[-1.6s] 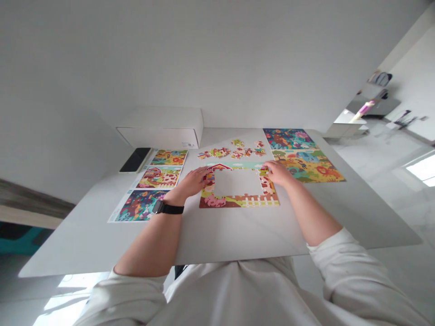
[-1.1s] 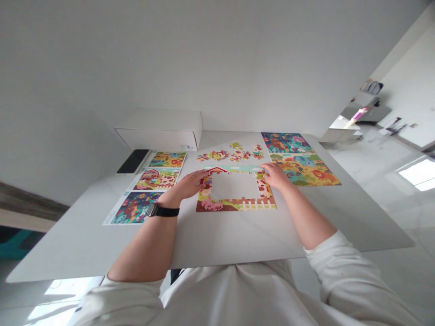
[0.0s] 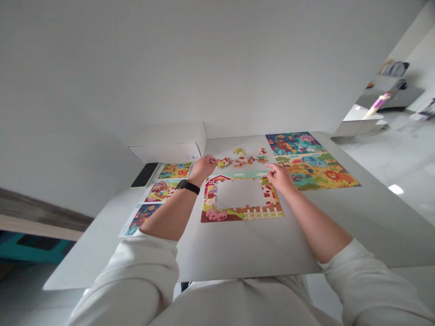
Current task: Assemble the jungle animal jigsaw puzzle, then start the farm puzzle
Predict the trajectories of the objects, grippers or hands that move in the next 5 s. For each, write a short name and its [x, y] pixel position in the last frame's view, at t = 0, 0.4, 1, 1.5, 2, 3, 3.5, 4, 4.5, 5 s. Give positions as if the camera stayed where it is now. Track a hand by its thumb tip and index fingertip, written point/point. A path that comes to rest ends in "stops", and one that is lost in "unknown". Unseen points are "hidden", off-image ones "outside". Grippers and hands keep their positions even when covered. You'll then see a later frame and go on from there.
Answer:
yellow-green puzzle piece: [221, 163] [223, 164] [232, 167] [246, 197] [248, 200] stops
left hand: [215, 164]/[215, 163] [223, 169]/[220, 165] [232, 164]/[228, 163] [247, 192]/[243, 191] [246, 195]/[245, 195] [242, 200]/[243, 194] [241, 202]/[243, 196] [241, 201]/[243, 194] [246, 207]/[248, 203] [232, 183]/[234, 178]
right hand: [270, 173]/[265, 167] [270, 172]/[266, 164] [272, 166]/[269, 162] [257, 183]/[254, 188] [252, 196]/[253, 196] [251, 197]/[252, 197] [252, 199]/[252, 197] [256, 198]/[253, 194] [254, 202]/[252, 199] [255, 193]/[253, 191]

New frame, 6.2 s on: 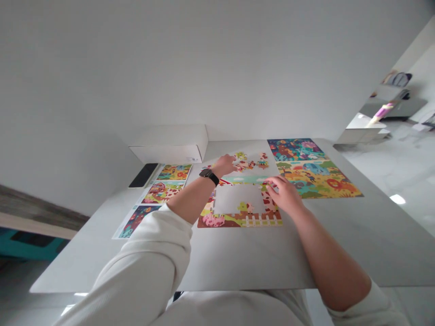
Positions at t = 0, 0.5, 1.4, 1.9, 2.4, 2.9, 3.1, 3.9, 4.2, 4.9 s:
red, white and yellow puzzle piece: [239, 167] [237, 168] [249, 194] [251, 188] [252, 192] [264, 188] [263, 188] [261, 203] [260, 204] [264, 189]
left hand: [235, 169]/[235, 163] [233, 171]/[234, 165] [245, 191]/[247, 186] [247, 190]/[244, 188] [246, 194]/[245, 192] [240, 185]/[239, 193] [241, 184]/[239, 194] [246, 197]/[248, 192] [247, 201]/[251, 196] [247, 203]/[251, 197]
right hand: [269, 186]/[264, 183] [268, 186]/[263, 183] [253, 195]/[251, 190] [255, 193]/[256, 186] [256, 193]/[255, 189] [265, 185]/[268, 185] [264, 186]/[268, 185] [261, 203]/[264, 198] [262, 206]/[263, 201] [267, 189]/[268, 187]

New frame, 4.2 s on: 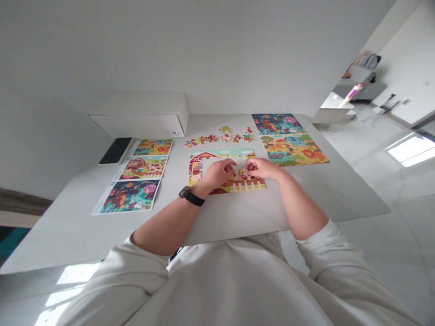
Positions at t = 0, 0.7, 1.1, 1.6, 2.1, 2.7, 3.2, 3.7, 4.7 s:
red, white and yellow puzzle piece: [245, 172] [248, 158] [246, 158] [242, 167] [244, 172] [244, 170] [236, 165] [234, 167] [231, 169]
right hand: [246, 175]/[247, 171] [251, 160]/[252, 158] [250, 160]/[250, 158] [244, 167]/[244, 164] [245, 175]/[246, 171] [245, 170]/[247, 168] [237, 165]/[236, 162] [234, 165]/[233, 164] [235, 172]/[234, 172]

